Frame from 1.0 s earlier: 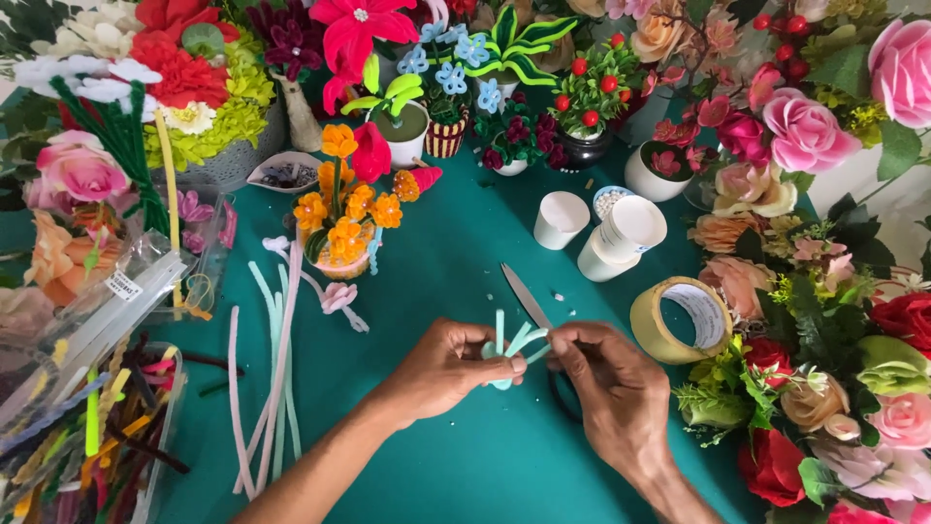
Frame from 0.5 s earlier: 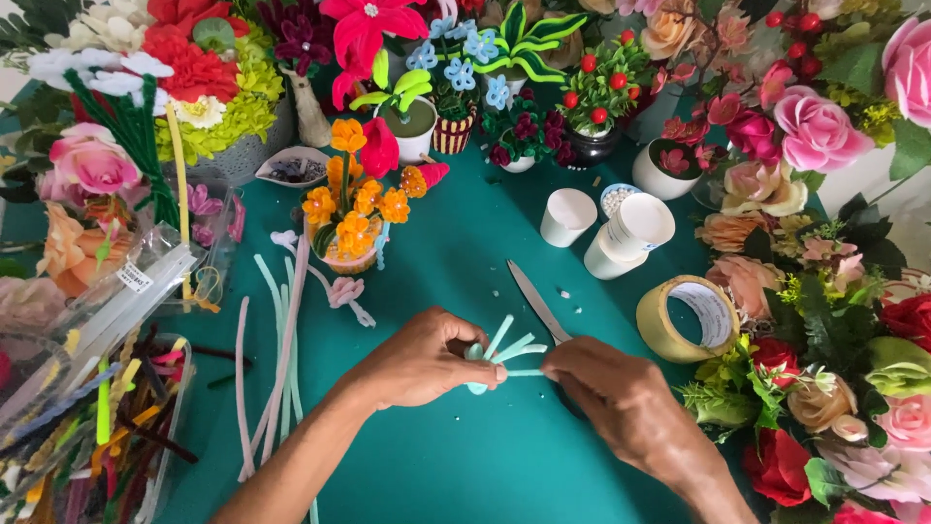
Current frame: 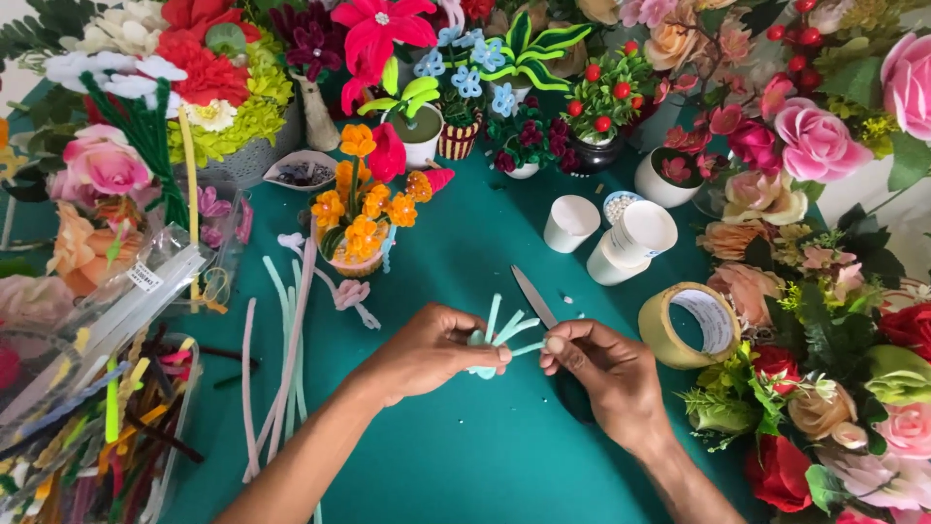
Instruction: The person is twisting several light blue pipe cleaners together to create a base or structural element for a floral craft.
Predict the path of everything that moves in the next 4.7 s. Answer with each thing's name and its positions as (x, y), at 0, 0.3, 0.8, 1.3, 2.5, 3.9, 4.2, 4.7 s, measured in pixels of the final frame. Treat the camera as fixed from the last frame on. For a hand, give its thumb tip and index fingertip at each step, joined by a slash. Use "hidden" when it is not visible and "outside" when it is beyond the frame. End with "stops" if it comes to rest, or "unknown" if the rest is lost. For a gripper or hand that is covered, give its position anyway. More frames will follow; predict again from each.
left hand: (512, 355)/(503, 365) (502, 365)/(482, 380) (514, 358)/(505, 374) (506, 349)/(503, 362) (512, 363)/(511, 369) (516, 352)/(501, 369) (518, 355)/(507, 368) (516, 355)/(497, 365)
right hand: (557, 347)/(547, 341) (538, 384)/(537, 388) (550, 348)/(542, 345) (546, 353)/(537, 341) (541, 368)/(536, 364) (530, 371)/(521, 360) (532, 364)/(524, 360) (530, 361)/(519, 357)

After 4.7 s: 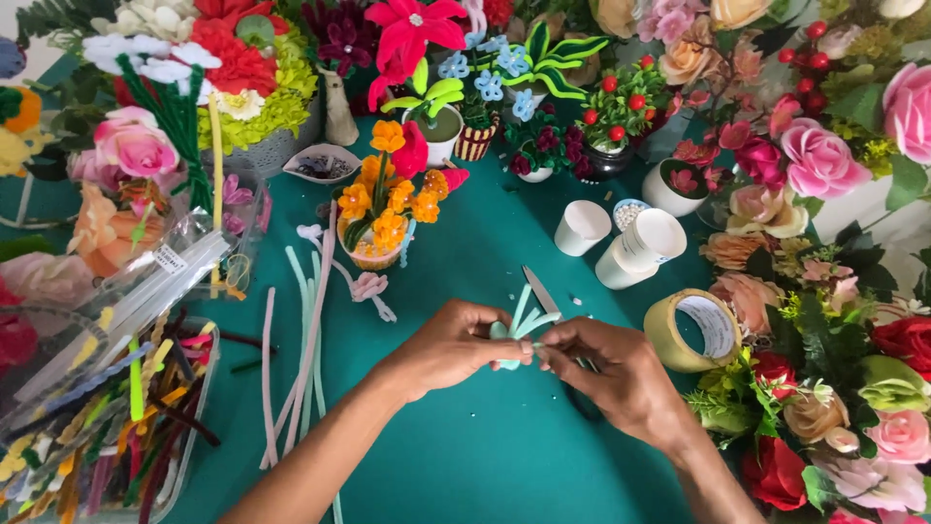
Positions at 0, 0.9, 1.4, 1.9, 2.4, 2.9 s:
light blue twisted pipe cleaner bundle: (514, 336) (526, 349) (522, 341) (524, 342) (530, 350) (525, 340)
left hand: (532, 350)/(513, 360) (526, 364)/(530, 357) (530, 354)/(529, 353) (535, 354)/(534, 351) (537, 366)/(539, 358) (533, 354)/(535, 342)
right hand: (547, 356)/(535, 352) (542, 374)/(545, 370) (548, 358)/(540, 355) (552, 362)/(543, 355) (547, 377)/(530, 350) (547, 363)/(538, 356)

